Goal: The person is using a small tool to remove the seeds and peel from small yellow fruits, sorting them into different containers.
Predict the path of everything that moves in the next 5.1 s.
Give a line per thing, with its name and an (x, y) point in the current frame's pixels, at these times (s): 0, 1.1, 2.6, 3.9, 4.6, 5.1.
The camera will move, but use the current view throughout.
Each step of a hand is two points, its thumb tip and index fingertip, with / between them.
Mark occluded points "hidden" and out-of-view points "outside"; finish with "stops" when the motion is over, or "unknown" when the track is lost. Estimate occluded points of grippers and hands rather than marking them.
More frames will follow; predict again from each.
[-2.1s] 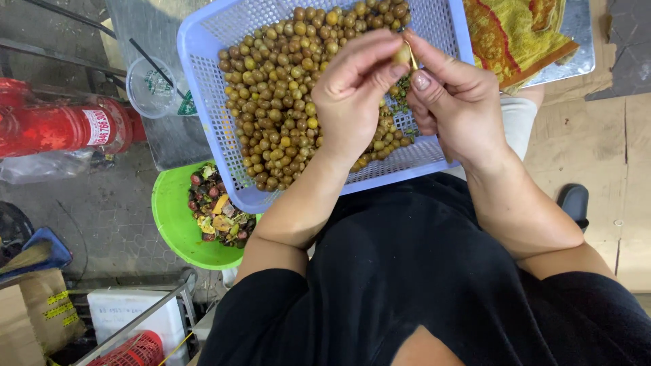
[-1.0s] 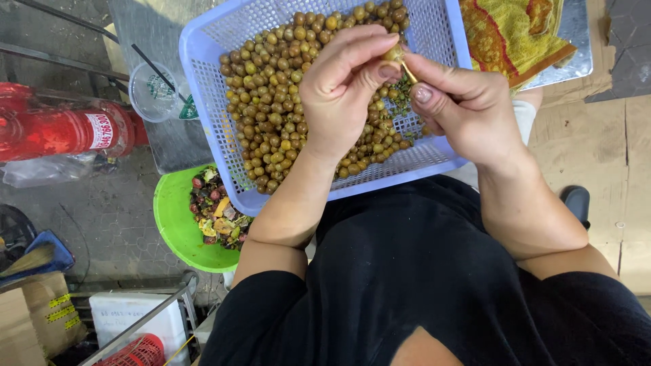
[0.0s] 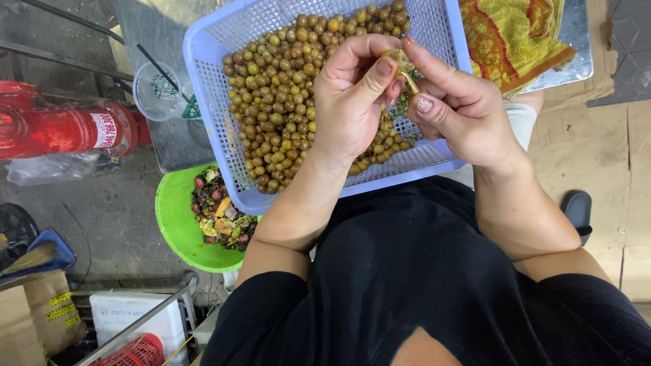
small brass hooked pitting tool: (412, 85) (437, 60) (423, 23) (499, 23) (427, 57) (439, 50)
small yellow fruit: hidden hidden (393, 2) outside (403, 21) (413, 22)
left hand: (385, 66)/(389, 57) (396, 68)/(394, 53) (387, 9)/outside (470, 5)/outside (386, 34)/(400, 7) (405, 45)/(403, 9)
right hand: (416, 105)/(410, 45) (436, 80)/(431, 42) (427, 48)/outside (495, 52)/outside (433, 75)/(424, 25) (442, 74)/(438, 19)

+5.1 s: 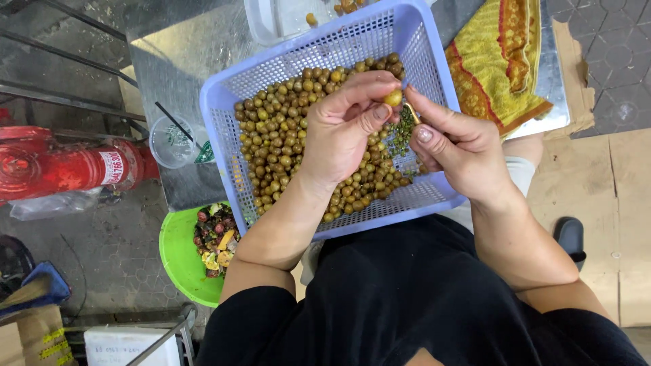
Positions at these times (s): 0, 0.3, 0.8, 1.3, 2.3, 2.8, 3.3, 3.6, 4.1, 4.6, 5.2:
small brass hooked pitting tool: (415, 117) (402, 114) (377, 122) (386, 121) (395, 128) (408, 119) (428, 121) (432, 112) (396, 117) (387, 121) (392, 125)
small yellow fruit: (393, 97) (381, 95) (360, 111) (349, 115) (383, 117) (394, 114) hidden hidden hidden hidden hidden
small yellow fruit: hidden hidden hidden hidden hidden hidden hidden hidden (380, 106) (371, 110) (363, 112)
left hand: (387, 113)/(384, 87) (380, 114)/(375, 93) (364, 125)/(356, 108) (344, 122)/(347, 103) (377, 122)/(381, 111) (388, 120)/(388, 108) (387, 84)/(385, 84) (386, 129)/(384, 123) (371, 113)/(374, 95) (370, 122)/(368, 103) (359, 119)/(364, 103)
right hand: (419, 135)/(412, 94) (411, 132)/(398, 93) (384, 137)/(374, 108) (393, 135)/(378, 97) (401, 143)/(398, 105) (413, 136)/(410, 103) (431, 129)/(427, 107) (435, 122)/(436, 88) (404, 129)/(393, 101) (394, 133)/(383, 105) (397, 140)/(386, 104)

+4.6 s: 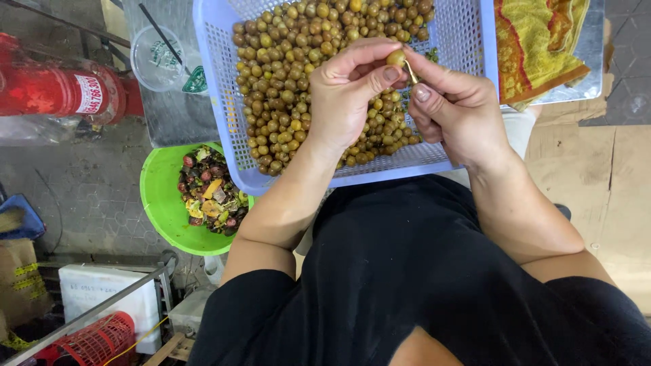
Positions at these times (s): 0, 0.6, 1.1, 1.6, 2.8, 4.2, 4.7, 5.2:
small brass hooked pitting tool: (412, 74) (418, 79) (432, 71) (452, 77) (434, 83) (439, 82) (445, 79) (455, 82)
small yellow fruit: (396, 58) (388, 58) (415, 68) hidden hidden hidden hidden hidden
small yellow fruit: hidden hidden hidden hidden (416, 55) (425, 62) (432, 59) (423, 58)
left hand: (393, 73)/(393, 49) (382, 66)/(391, 48) (403, 70)/(409, 65) unknown
right hand: (418, 90)/(410, 54) (422, 97)/(415, 51) (433, 91)/(433, 50) (451, 88)/(450, 58) (439, 99)/(433, 57) (445, 98)/(441, 58) (455, 92)/(447, 60) (458, 104)/(454, 52)

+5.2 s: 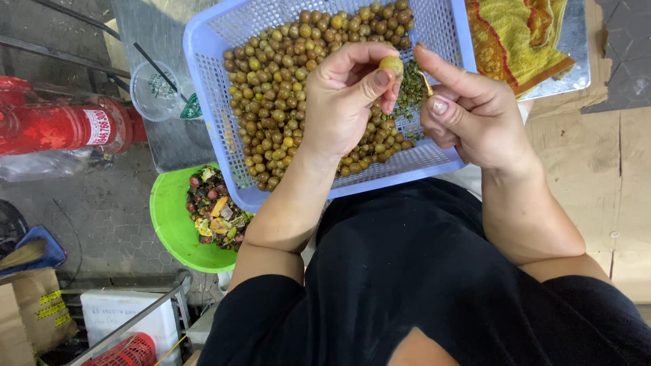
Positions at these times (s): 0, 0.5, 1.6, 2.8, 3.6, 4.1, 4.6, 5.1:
small brass hooked pitting tool: (428, 86) (419, 91) (447, 66) (417, 71) (409, 78) (443, 54) (437, 82) (453, 60)
small yellow fruit: (392, 67) (405, 70) hidden hidden hidden hidden hidden hidden
left hand: (385, 75)/(391, 57) (396, 73)/(402, 73) (408, 11)/(404, 12) (390, 58)/(401, 33) (394, 55)/(398, 44) (393, 51)/(396, 31) (394, 5)/(394, 6) (393, 4)/outside
right hand: (434, 107)/(423, 57) (421, 110)/(422, 58) (446, 79)/(456, 33) (422, 89)/(413, 45) (414, 95)/(415, 28) (438, 72)/(442, 30) (441, 93)/(435, 69) (449, 76)/(450, 44)

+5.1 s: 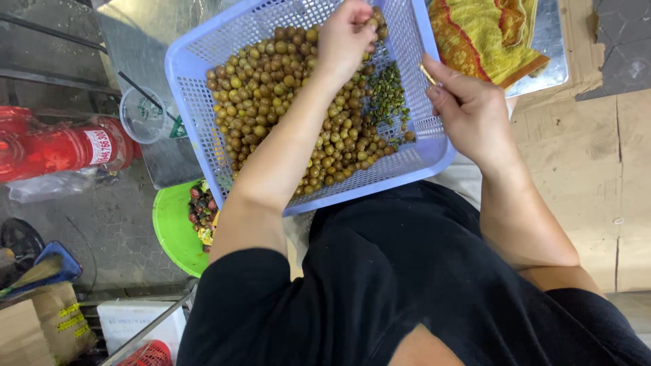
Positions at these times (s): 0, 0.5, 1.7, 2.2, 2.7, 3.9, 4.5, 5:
small brass hooked pitting tool: (428, 76) (399, 86) (392, 95) (415, 70) (415, 96) (399, 75) (392, 84) (385, 85)
small yellow fruit: (372, 23) (379, 64) (377, 67) (382, 72) hidden hidden hidden hidden
small yellow fruit: hidden hidden hidden hidden hidden (380, 55) (372, 63) (359, 61)
left hand: (373, 22)/(373, 8) (369, 76)/(376, 51) (369, 76)/(375, 64) (370, 77)/(378, 61) (373, 6)/(367, 13) (377, 71)/(374, 50) (370, 75)/(368, 54) (351, 71)/(352, 53)
right hand: (426, 91)/(425, 61) (405, 102)/(394, 62) (398, 116)/(395, 60) (418, 92)/(414, 54) (417, 108)/(418, 66) (404, 92)/(396, 54) (398, 100)/(389, 66) (393, 106)/(381, 56)

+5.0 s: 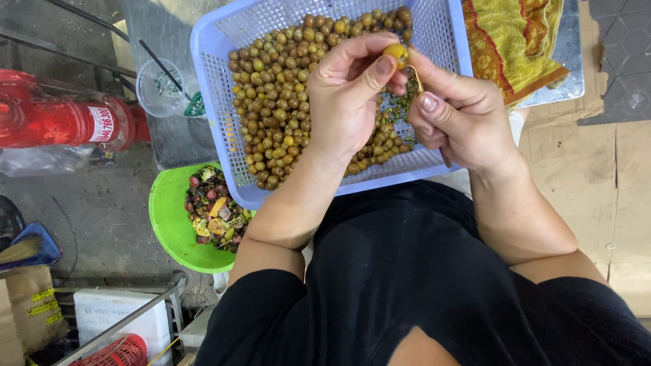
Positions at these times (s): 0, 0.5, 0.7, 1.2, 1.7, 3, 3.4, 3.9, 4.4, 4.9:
small brass hooked pitting tool: (418, 82) (411, 90) (411, 90) (423, 74) (453, 83) (430, 65) (421, 83) (415, 83) (437, 75) (436, 101)
small yellow fruit: (396, 55) (401, 65) (403, 67) (391, 61) hidden hidden hidden hidden hidden hidden
small yellow fruit: hidden hidden hidden hidden hidden (418, 46) (406, 50) (407, 58) (397, 30) hidden
left hand: (387, 65)/(389, 46) (387, 71)/(391, 61) (391, 73)/(393, 63) (376, 71)/(384, 50) (396, 4)/(384, 8) (414, 61)/(416, 36) (394, 55)/(404, 39) (396, 63)/(402, 47) (389, 41)/(389, 23) (396, 42)/(398, 43)
right hand: (424, 104)/(418, 53) (413, 109)/(416, 53) (414, 110)/(416, 54) (423, 90)/(432, 36) (455, 97)/(450, 76) (433, 80)/(431, 46) (425, 105)/(427, 43) (417, 102)/(420, 45) (434, 90)/(436, 47) (441, 116)/(443, 71)

